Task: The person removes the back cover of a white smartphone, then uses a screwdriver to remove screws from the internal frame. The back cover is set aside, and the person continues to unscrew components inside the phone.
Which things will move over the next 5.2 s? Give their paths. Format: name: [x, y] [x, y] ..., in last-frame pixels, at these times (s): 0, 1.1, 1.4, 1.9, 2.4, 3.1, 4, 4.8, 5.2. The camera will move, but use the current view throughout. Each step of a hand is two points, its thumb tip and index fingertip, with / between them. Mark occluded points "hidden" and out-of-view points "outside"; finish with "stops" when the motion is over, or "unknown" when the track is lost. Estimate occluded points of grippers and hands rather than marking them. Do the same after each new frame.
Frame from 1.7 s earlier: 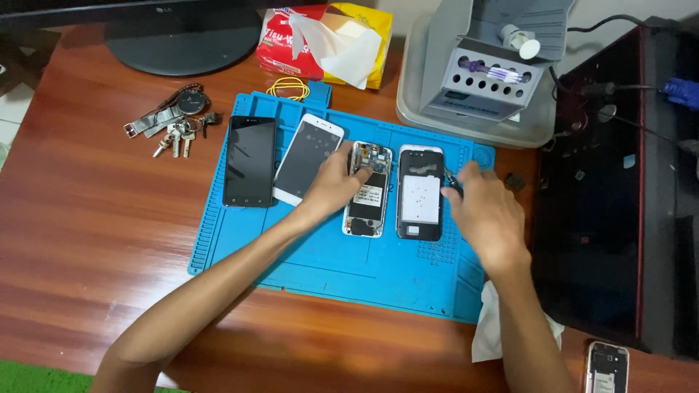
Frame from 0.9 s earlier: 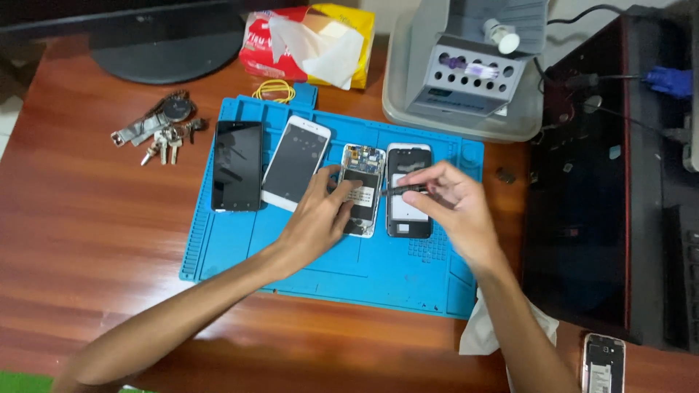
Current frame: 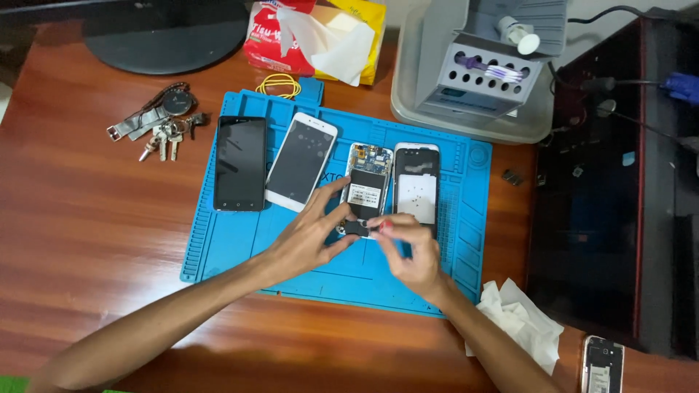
small black screwdriver with red cap: [381, 227] [377, 230] [378, 228] [381, 230] [375, 223] [369, 218] [430, 187] [421, 189] [423, 189]
left hand: [356, 239]/[354, 223] [360, 240]/[358, 221] [364, 239]/[364, 225] [366, 239]/[365, 228] [368, 239]/[372, 221] [366, 240]/[361, 223] [369, 231]/[366, 233] [355, 232]/[364, 224] [362, 226]/[369, 217]
right hand: [371, 232]/[380, 228] [366, 238]/[381, 236] [374, 236]/[386, 234] [367, 238]/[384, 235] [374, 229]/[373, 223] [371, 227]/[370, 214] [432, 192]/[448, 174] [422, 195]/[437, 173] [422, 196]/[426, 172]

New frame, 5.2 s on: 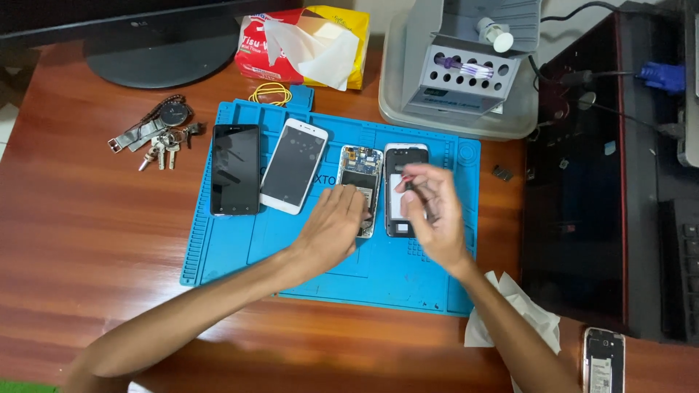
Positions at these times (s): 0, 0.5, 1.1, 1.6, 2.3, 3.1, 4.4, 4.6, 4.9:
small black screwdriver with red cap: [411, 186] [447, 155] [406, 152] [431, 155] [411, 168] [403, 171] [404, 178] stops
left hand: [355, 226]/[361, 216] [384, 172]/[381, 164] [363, 174]/[362, 145] [374, 198]/[371, 170] [368, 176]/[380, 154] [368, 177]/[378, 176] [369, 181]/[379, 192] [370, 182]/[381, 194] [371, 185]/[382, 198]
right hand: [410, 193]/[413, 169] [452, 159]/[457, 134] [410, 160]/[398, 143] [428, 158]/[432, 141] [409, 170]/[416, 162] [403, 173]/[411, 167] [403, 184]/[407, 163] [404, 183]/[408, 181] [404, 184]/[407, 185]

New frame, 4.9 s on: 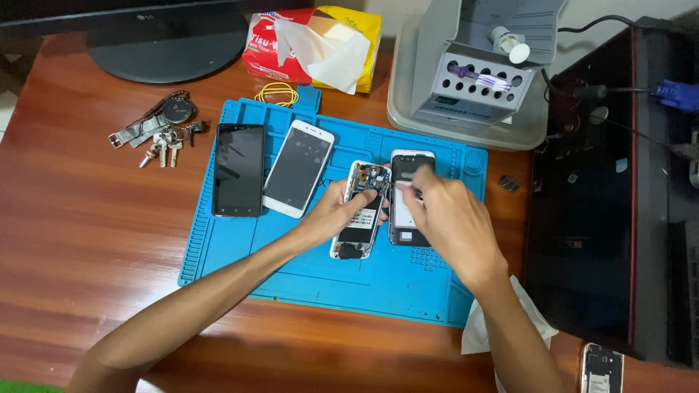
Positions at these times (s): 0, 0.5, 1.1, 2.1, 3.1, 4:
opened white smartphone with exposed circuit board: [360, 211] [360, 212] [360, 213] [353, 208] [352, 206] [349, 200]
small black screwdriver with red cap: [412, 191] [411, 194] [412, 197] [422, 198] [422, 202] hidden
left hand: [377, 193]/[387, 206] [379, 194]/[390, 209] [376, 196]/[388, 209] [331, 153]/[383, 183] [332, 153]/[383, 182] [331, 149]/[376, 175]
right hand: [409, 193]/[413, 193] [399, 192]/[408, 180] [405, 202]/[405, 186] [425, 200]/[428, 221] [418, 204]/[411, 197] [340, 252]/[333, 235]

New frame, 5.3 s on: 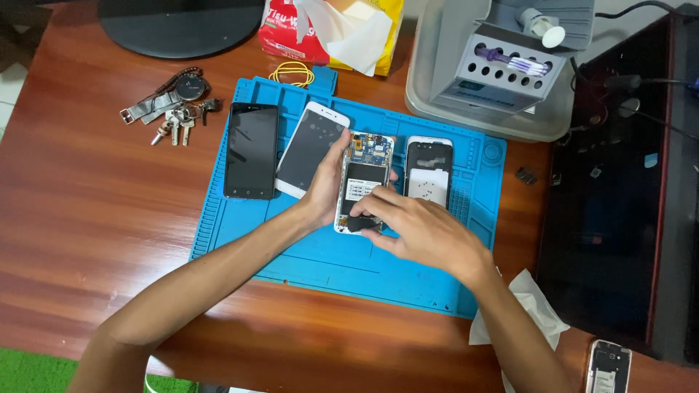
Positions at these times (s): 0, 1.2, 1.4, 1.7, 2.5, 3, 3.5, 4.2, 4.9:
opened white smartphone with exposed circuit board: [365, 183] [364, 183] [364, 184] [364, 184] [364, 182] [364, 183] [366, 208] [362, 220] [358, 217]
left hand: [348, 129]/[394, 152] [347, 127]/[393, 151] [349, 130]/[390, 148] [348, 126]/[392, 151] [343, 129]/[392, 155] [347, 130]/[394, 158] [377, 162]/[404, 188] [392, 178]/[406, 203] [388, 174]/[408, 206]
right hand: [366, 237]/[361, 221] [370, 216]/[368, 213] [360, 212]/[356, 211] [346, 217]/[340, 213] [354, 239]/[346, 214] [356, 239]/[349, 220] [391, 178]/[387, 173] [397, 194]/[397, 193] [399, 192]/[398, 195]

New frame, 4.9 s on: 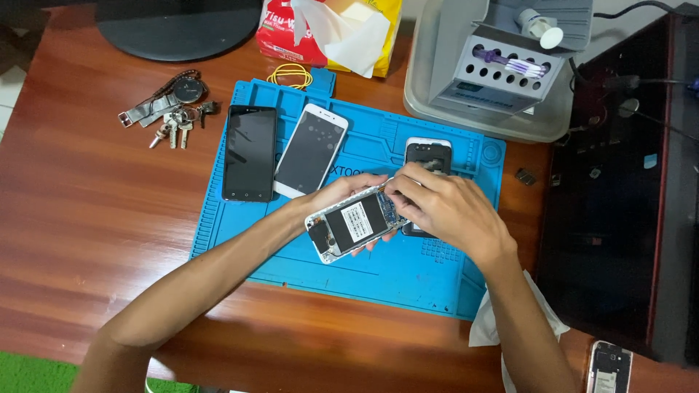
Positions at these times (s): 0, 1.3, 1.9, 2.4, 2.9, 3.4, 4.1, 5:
left hand: [386, 177]/[407, 208] [387, 183]/[397, 223] [387, 185]/[393, 230] stops
right hand: [397, 196]/[397, 199] [393, 206]/[394, 204] [396, 201]/[397, 201] [394, 204]/[399, 202] [399, 203]/[399, 200] [419, 201]/[407, 185] [423, 196]/[418, 195] [422, 199]/[415, 192]

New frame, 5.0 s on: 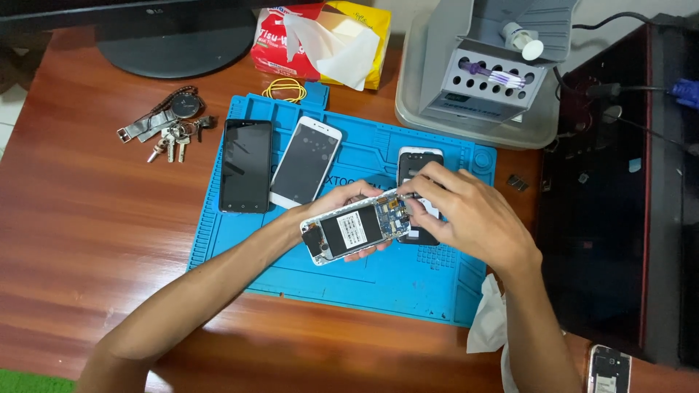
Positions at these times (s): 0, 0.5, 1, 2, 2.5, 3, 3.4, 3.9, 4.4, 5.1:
small black screwdriver with red cap: hidden [421, 186] hidden hidden [417, 194] [418, 197] [418, 199] [416, 199] [424, 197] [419, 203]
right hand: [415, 206]/[408, 200] [417, 201]/[409, 188] [403, 208]/[403, 208] [388, 210]/[395, 216] [407, 204]/[403, 188] [417, 206]/[413, 199] [416, 208]/[413, 203] [397, 208]/[411, 200] [405, 202]/[417, 204] [401, 210]/[418, 212]

